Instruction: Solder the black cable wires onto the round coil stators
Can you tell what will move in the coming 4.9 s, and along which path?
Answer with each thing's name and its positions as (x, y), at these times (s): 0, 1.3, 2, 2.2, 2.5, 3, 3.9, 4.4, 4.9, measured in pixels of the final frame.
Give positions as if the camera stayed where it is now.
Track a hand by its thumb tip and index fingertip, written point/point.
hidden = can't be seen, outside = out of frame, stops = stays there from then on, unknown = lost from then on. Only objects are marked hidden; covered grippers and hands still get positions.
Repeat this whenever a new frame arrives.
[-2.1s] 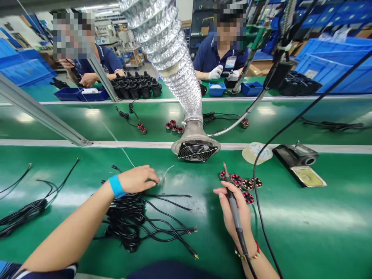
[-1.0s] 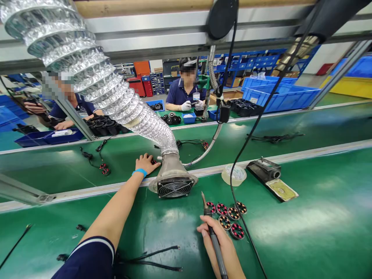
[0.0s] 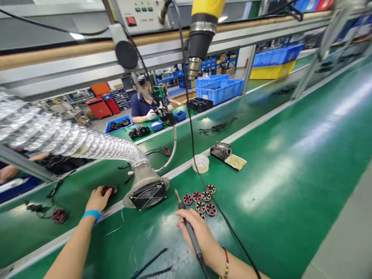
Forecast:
soldering iron: (191, 231) (205, 225) (195, 224) (195, 223) (196, 231) (189, 247) (187, 226) (183, 236) (177, 236)
thin silver solder wire: (113, 230) (113, 230) (113, 230) (113, 230) (113, 230) (113, 230) (113, 230) (66, 229) (94, 226)
bunch of round coil stators: (108, 191) (195, 204) (191, 201) stops
round red coil stator: hidden (82, 207) (83, 204) (81, 206) (84, 236) (163, 266) (157, 239) (167, 238) (169, 235)
round red coil stator: hidden (88, 204) (92, 214) (92, 217) (94, 222) (173, 250) (182, 225) (184, 221) (185, 218)
left hand: (111, 185)/(108, 186) (198, 215)/(196, 205) (92, 196)/(87, 195) (88, 197)/(87, 198) (92, 208)/(108, 217) (173, 231)/(176, 255) (165, 238)/(159, 234) (119, 218)/(115, 214) (157, 247)/(158, 251)
right hand: (187, 221)/(176, 214) (192, 210)/(189, 203) (188, 214)/(181, 207) (187, 214)/(181, 207) (183, 221)/(178, 212) (177, 249)/(170, 233) (186, 226)/(177, 223) (177, 239)/(171, 230) (173, 240)/(164, 227)

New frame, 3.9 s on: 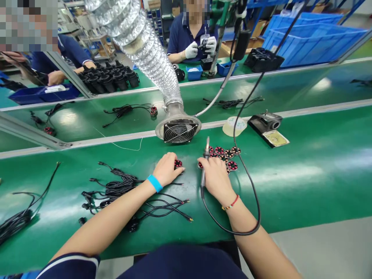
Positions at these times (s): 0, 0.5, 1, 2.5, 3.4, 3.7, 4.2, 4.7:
soldering iron: (205, 167) (201, 170) (194, 170) (193, 175) (195, 179) (195, 178) (197, 176) (195, 178)
thin silver solder wire: (113, 143) (103, 136) (125, 142) (133, 152) (133, 150) (135, 145) (133, 150) (132, 149)
round red coil stator: (178, 164) (186, 167) (187, 167) (187, 171) (186, 172) (187, 172) (187, 170) (185, 173)
left hand: (182, 168)/(178, 163) (147, 141)/(143, 137) (175, 170)/(174, 173) (185, 171)/(179, 173) (179, 161)/(175, 166) (182, 171)/(180, 173) (182, 166)/(178, 171) (181, 162)/(177, 169)
right hand: (204, 166)/(196, 162) (195, 171)/(191, 163) (189, 171)/(184, 160) (183, 173)/(184, 164) (186, 176)/(183, 167) (187, 176)/(184, 165) (186, 174)/(187, 163) (185, 178)/(184, 166)

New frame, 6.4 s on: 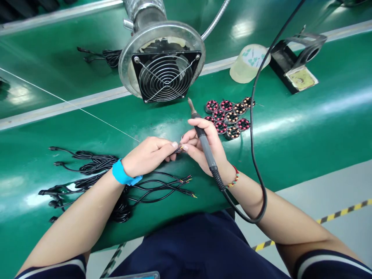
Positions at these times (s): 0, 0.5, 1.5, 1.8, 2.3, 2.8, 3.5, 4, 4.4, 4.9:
soldering iron: (204, 142) (204, 142) (235, 149) (233, 149) (233, 148) (227, 148) (194, 145) (194, 145) (197, 144) (194, 144)
thin silver solder wire: (84, 112) (77, 117) (100, 123) (104, 126) (107, 128) (106, 128) (99, 125) (94, 123) (100, 115) (103, 120)
bundled black cable: (98, 158) (96, 158) (110, 154) (110, 154) (111, 155) (111, 154) (106, 158) (102, 159) (102, 159) (106, 158)
left hand: (179, 143)/(175, 162) (176, 146)/(175, 150) (173, 143)/(173, 147) (173, 142)/(172, 148) (173, 142)/(172, 147) (173, 142)/(173, 146) (173, 141)/(175, 144) (172, 141)/(169, 142) (173, 145)/(174, 146) (172, 142)/(172, 146)
right hand: (181, 146)/(190, 124) (186, 143)/(190, 125) (207, 140)/(204, 142) (206, 140)/(204, 143) (207, 139)/(203, 142) (199, 138)/(198, 132) (184, 139)/(173, 127) (183, 143)/(175, 127) (182, 143)/(178, 124) (184, 139)/(175, 125)

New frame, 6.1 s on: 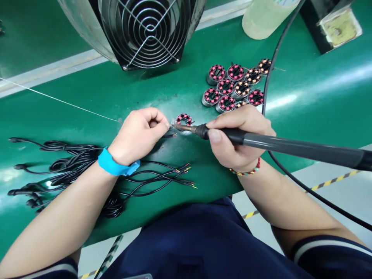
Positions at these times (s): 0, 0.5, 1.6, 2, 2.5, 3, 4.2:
soldering iron: (256, 140) (255, 139) (193, 130) (191, 128) (197, 125) (197, 132) (255, 142)
thin silver solder wire: (70, 104) (71, 105) (49, 97) (43, 92) (18, 70) (34, 89) (52, 96)
bundled black cable: (73, 148) (73, 148) (65, 151) (64, 154) (61, 162) (68, 154) (66, 148)
right hand: (208, 129)/(200, 130) (209, 129)/(206, 133) (180, 121)/(168, 105) (177, 127)/(167, 108) (178, 125)/(170, 103) (181, 129)/(170, 112) (211, 132)/(210, 133)

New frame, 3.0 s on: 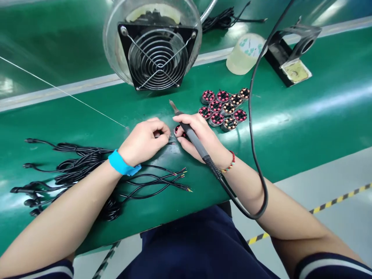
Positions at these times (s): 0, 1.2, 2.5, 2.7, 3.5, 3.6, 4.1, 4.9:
soldering iron: (194, 139) (234, 142) (226, 137) (214, 138) (186, 137) (187, 138) (187, 139) (194, 134)
thin silver solder wire: (76, 98) (85, 104) (95, 111) (93, 110) (76, 101) (74, 107) (83, 113) (28, 80)
bundled black cable: (84, 150) (83, 147) (86, 146) (85, 145) (82, 149) (79, 149) (85, 148) (79, 155)
left hand: (166, 136)/(168, 140) (167, 136)/(169, 141) (167, 135)/(170, 140) (168, 135)/(170, 139) (166, 134)/(164, 138) (167, 132)/(162, 139) (171, 131)/(168, 137) (158, 110)/(162, 115)
right hand: (180, 137)/(172, 122) (203, 137)/(203, 137) (198, 131)/(198, 121) (190, 128)/(188, 107) (176, 136)/(169, 117) (177, 136)/(170, 117) (177, 137)/(170, 117) (185, 135)/(177, 113)

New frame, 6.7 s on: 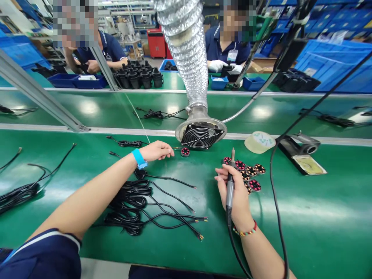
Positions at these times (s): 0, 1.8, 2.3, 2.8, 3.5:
soldering iron: (230, 188) (238, 189) (237, 183) (213, 194) (213, 187)
thin silver solder wire: (138, 118) hidden (138, 127) (141, 131) (153, 142)
round red coil stator: hidden (224, 172) (223, 173) (201, 180) (203, 181)
bundled black cable: (139, 174) hidden (139, 167) (142, 168) (147, 168)
right hand: (219, 177)/(221, 166) (226, 178)/(226, 167) (232, 175)/(227, 164) (208, 183)/(202, 174) (204, 185)/(204, 170)

